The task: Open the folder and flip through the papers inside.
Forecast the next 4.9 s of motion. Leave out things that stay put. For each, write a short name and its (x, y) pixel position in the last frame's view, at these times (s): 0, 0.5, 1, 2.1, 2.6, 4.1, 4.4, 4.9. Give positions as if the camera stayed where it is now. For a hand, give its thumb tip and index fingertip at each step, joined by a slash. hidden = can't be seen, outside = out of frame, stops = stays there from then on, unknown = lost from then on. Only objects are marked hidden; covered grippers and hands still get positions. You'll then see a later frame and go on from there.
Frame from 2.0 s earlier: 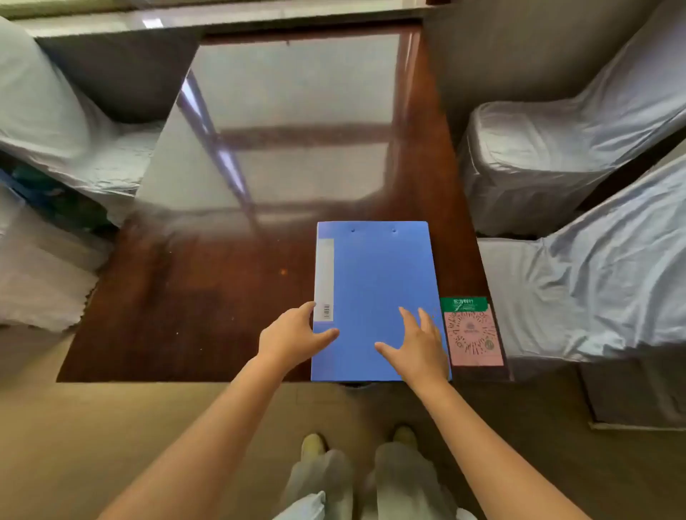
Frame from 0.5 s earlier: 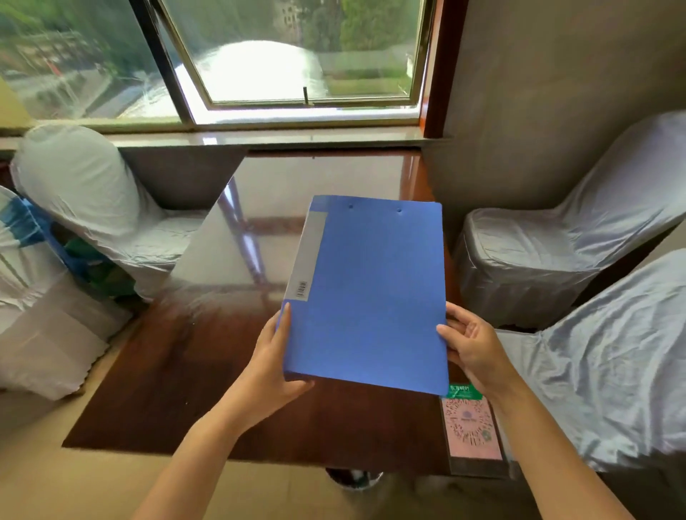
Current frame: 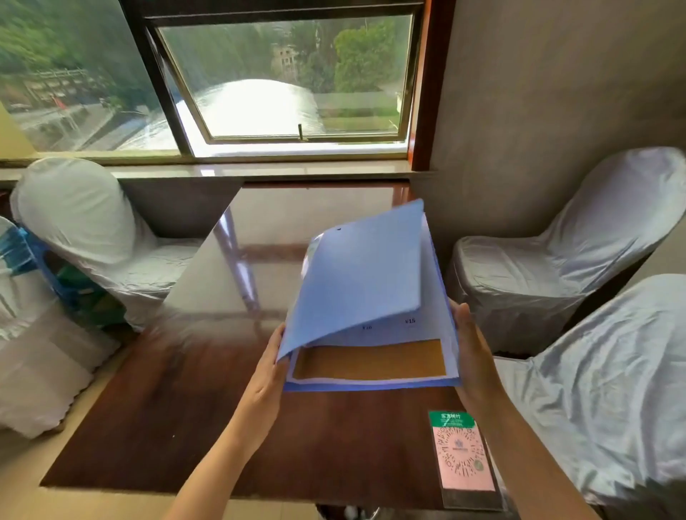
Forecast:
blue folder: (367, 300) (306, 294) (282, 295) (297, 306) (292, 301) (303, 304) (310, 305) (298, 297)
clipped paper menu pages: (375, 354) (390, 293) (378, 296) (327, 297) (308, 294) (321, 291) (334, 295) (314, 291)
left hand: (293, 358)/(285, 317) (292, 382)/(289, 356) (276, 398)/(271, 356) (300, 404)/(301, 371) (274, 404)/(270, 370) (292, 405)/(295, 369) (285, 391)/(290, 362) (277, 398)/(275, 363)
right hand: (449, 310)/(430, 294) (462, 328)/(466, 289) (451, 358)/(464, 297) (297, 372)/(289, 346) (449, 373)/(440, 328) (267, 373)/(263, 319) (239, 403)/(237, 357) (454, 359)/(455, 301)

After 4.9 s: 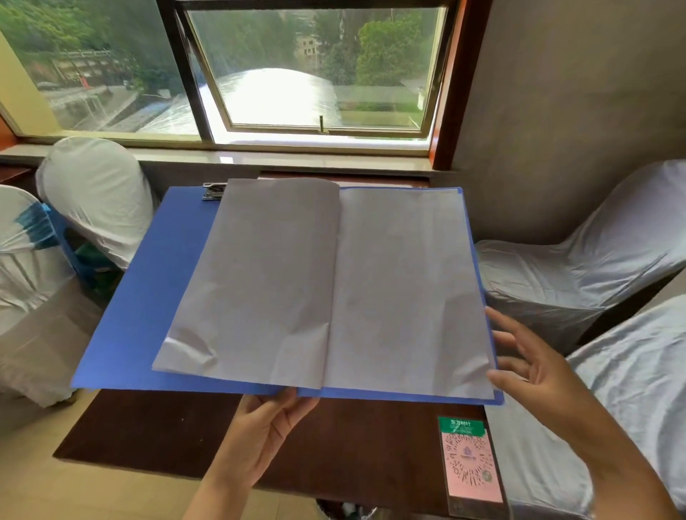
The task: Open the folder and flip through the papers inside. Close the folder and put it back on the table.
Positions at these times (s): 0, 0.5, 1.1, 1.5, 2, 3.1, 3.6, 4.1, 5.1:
blue folder: (316, 292) (327, 292) (309, 296) (317, 301) (311, 304) (317, 296) (307, 297) (356, 325) (368, 367)
clipped paper menu pages: (333, 287) (345, 287) (326, 290) (338, 292) (328, 298) (333, 290) (329, 292) (367, 325) hidden
left hand: (291, 393)/(290, 357) (296, 391)/(296, 356) (284, 398)/(284, 363) (293, 403)/(293, 362) (293, 412)/(297, 368) (287, 403)/(286, 361) (273, 395)/(273, 353) (268, 351)/(291, 348) (298, 413)/(304, 392)
right hand: (476, 368)/(482, 308) (487, 367)/(486, 364) (530, 320)/(491, 290) (321, 362)/(324, 305) (302, 377)/(298, 317) (480, 342)/(479, 311) (469, 357)/(474, 324) (456, 351)/(452, 308) (429, 408)/(428, 389)

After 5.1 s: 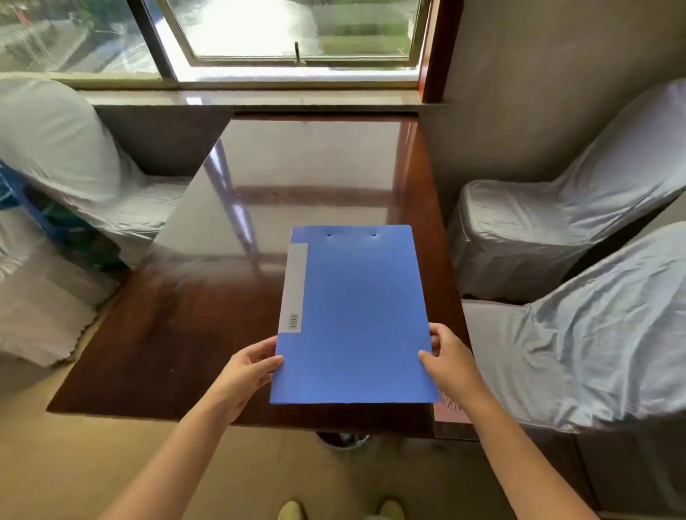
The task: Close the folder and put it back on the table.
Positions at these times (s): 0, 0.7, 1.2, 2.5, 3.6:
blue folder: (354, 311) (351, 333) (356, 335) (364, 346) (365, 346)
left hand: (284, 358)/(290, 338) (301, 376)/(286, 341) (315, 438)/(321, 391) (317, 441)/(331, 408) (301, 443)/(314, 407)
right hand: (415, 346)/(415, 328) (400, 382)/(410, 358) (408, 447)/(406, 404) (427, 444)/(420, 416) (427, 441)/(422, 415)

